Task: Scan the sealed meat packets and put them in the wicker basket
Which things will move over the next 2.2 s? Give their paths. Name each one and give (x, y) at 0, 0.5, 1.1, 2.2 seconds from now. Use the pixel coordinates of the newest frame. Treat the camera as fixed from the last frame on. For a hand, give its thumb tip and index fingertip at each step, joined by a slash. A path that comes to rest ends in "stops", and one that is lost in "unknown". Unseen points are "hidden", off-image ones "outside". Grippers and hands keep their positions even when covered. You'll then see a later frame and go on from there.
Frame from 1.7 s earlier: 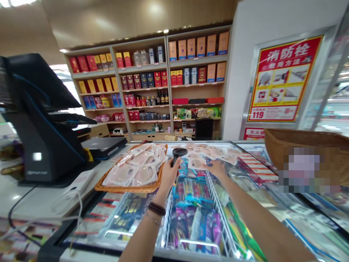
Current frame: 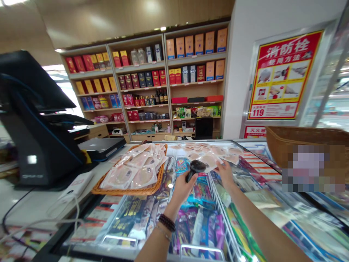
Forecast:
black handheld barcode scanner: (195, 167) (158, 147) (108, 150) (183, 160)
sealed clear meat packet: (209, 161) (191, 147) (144, 149) hidden
left hand: (199, 173)/(194, 180) (161, 150)/(159, 160) (110, 152)/(109, 165) (187, 161)/(184, 172)
right hand: (212, 158)/(219, 161) (192, 145)/(197, 145) (147, 142)/(148, 139) unknown

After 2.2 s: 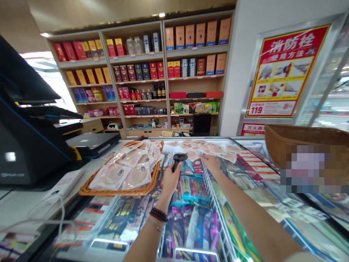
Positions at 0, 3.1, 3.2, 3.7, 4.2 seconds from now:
black handheld barcode scanner: (179, 159) (95, 147) (96, 149) (132, 147) (183, 156)
left hand: (183, 160)/(180, 171) (99, 149)/(100, 161) (98, 150)/(99, 163) (135, 150)/(133, 161) (186, 158)/(183, 167)

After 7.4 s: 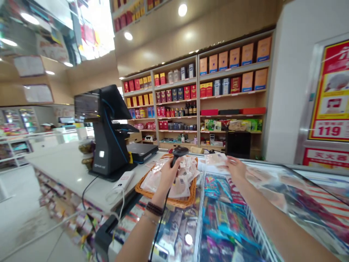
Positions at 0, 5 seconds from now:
black handheld barcode scanner: (179, 153) (178, 161)
left hand: (182, 156)/(179, 165) (181, 165)/(178, 176)
right hand: (221, 159)/(226, 158) (205, 159)/(206, 161)

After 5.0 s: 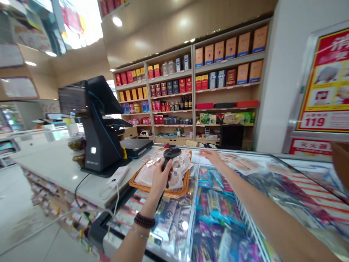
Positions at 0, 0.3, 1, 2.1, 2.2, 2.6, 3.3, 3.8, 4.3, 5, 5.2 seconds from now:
black handheld barcode scanner: (171, 154) (205, 160) (213, 171) (221, 176) (222, 176) (224, 177) (223, 173) (210, 164) (153, 154) (166, 157) (202, 161)
sealed clear meat packet: hidden hidden (242, 168) (245, 178) (245, 177) (245, 176) (243, 176) (236, 172) (178, 158) hidden hidden
left hand: (173, 158)/(170, 169) (208, 163)/(204, 174) (216, 175)/(212, 187) (223, 181)/(217, 190) (224, 182)/(218, 191) (226, 183)/(220, 193) (226, 180)/(219, 189) (212, 169)/(207, 178) (156, 158)/(153, 169) (169, 163)/(165, 173) (206, 166)/(201, 176)

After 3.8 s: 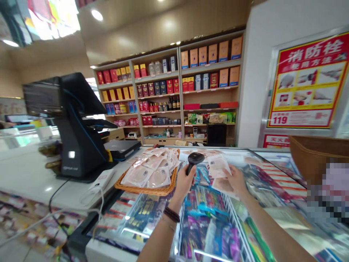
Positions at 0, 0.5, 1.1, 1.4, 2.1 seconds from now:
black handheld barcode scanner: (195, 159) (139, 154) (153, 156) (187, 157) (207, 172)
sealed clear meat packet: (219, 166) (166, 157) hidden hidden hidden
left hand: (197, 164)/(192, 173) (143, 158)/(140, 169) (156, 161)/(153, 172) (191, 161)/(187, 171) (212, 177)/(206, 186)
right hand: (219, 167)/(222, 166) (164, 158)/(167, 156) (202, 157)/(206, 159) (222, 176)/(231, 176) (218, 184)/(223, 185)

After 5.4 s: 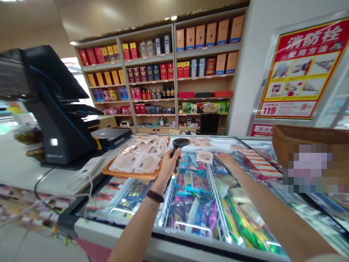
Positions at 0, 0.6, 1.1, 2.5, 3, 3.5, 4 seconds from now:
black handheld barcode scanner: (179, 144) (194, 158) (197, 158) (164, 140) (105, 140) (117, 142) (173, 144)
sealed clear meat packet: (204, 156) (205, 154) (208, 152) hidden (150, 130) hidden hidden
left hand: (182, 147)/(179, 156) (196, 160)/(191, 169) (200, 162)/(195, 171) (165, 144)/(163, 153) (108, 142)/(109, 155) (118, 145)/(118, 157) (175, 146)/(173, 157)
right hand: (213, 152)/(218, 156) (202, 155)/(209, 156) (210, 152)/(217, 156) unknown

